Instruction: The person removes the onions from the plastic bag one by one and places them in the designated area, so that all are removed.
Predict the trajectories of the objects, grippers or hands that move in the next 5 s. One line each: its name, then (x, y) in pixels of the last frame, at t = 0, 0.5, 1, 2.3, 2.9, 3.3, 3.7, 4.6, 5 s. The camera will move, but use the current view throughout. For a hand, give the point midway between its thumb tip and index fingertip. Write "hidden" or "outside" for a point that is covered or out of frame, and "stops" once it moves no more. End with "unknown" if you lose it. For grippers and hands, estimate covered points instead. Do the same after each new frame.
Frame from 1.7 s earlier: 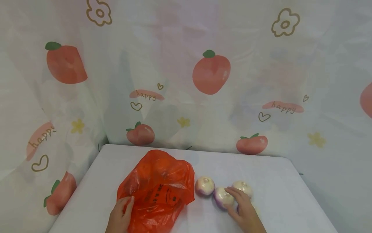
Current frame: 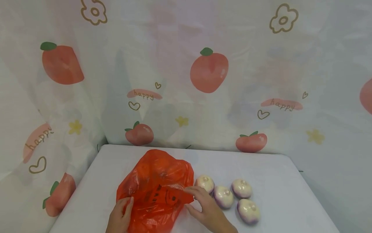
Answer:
right hand: (191, 196) (187, 201) (179, 210) (165, 201) (160, 201) (156, 202) (154, 200) (146, 195) (142, 195)

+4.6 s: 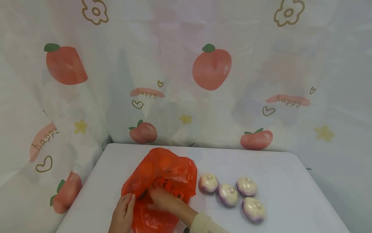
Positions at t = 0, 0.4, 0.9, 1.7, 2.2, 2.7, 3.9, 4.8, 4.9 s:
white and purple onion: hidden hidden hidden hidden hidden hidden (156, 187) (164, 187) (165, 187)
right hand: (150, 193) (146, 193) (143, 193) (141, 193) (142, 192) (143, 194) (161, 192) (169, 189) (170, 191)

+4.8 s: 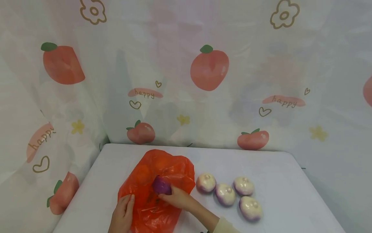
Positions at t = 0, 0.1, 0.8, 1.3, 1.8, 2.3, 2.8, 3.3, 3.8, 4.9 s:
white and purple onion: (162, 186) (163, 187) (164, 197) (169, 203) (172, 209) (173, 212) (174, 212) (183, 212) (193, 209) (211, 194)
right hand: (167, 189) (168, 191) (169, 189) (174, 199) (176, 207) (177, 209) (178, 210) (189, 209) (198, 207) (217, 193)

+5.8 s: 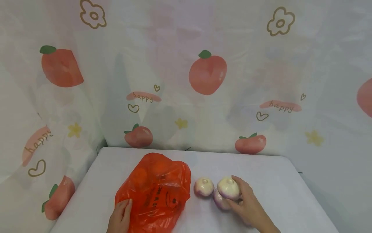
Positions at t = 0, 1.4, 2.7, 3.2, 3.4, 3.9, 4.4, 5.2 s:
white and purple onion: (229, 189) (257, 192) (263, 202) (261, 203) (261, 203) (261, 201) (261, 202) (262, 204)
right hand: (235, 188) (264, 192) (270, 200) (269, 202) (269, 202) (269, 201) (269, 202) (265, 192)

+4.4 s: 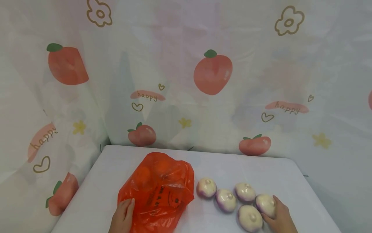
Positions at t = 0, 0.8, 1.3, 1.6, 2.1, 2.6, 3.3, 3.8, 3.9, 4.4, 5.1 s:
right hand: (273, 204) (269, 195) (251, 191) (234, 190) (213, 193) (196, 199) (184, 205) (181, 204) (180, 204) (179, 206) (178, 207)

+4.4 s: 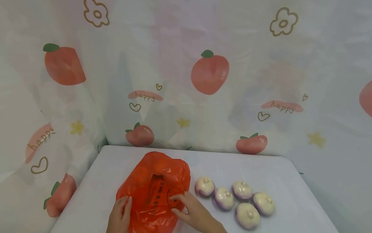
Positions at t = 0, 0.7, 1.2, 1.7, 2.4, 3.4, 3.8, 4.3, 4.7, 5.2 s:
right hand: (178, 204) (177, 205) (177, 207) (176, 208) (176, 210) (171, 209) (163, 207) (158, 206) (153, 204) (149, 207)

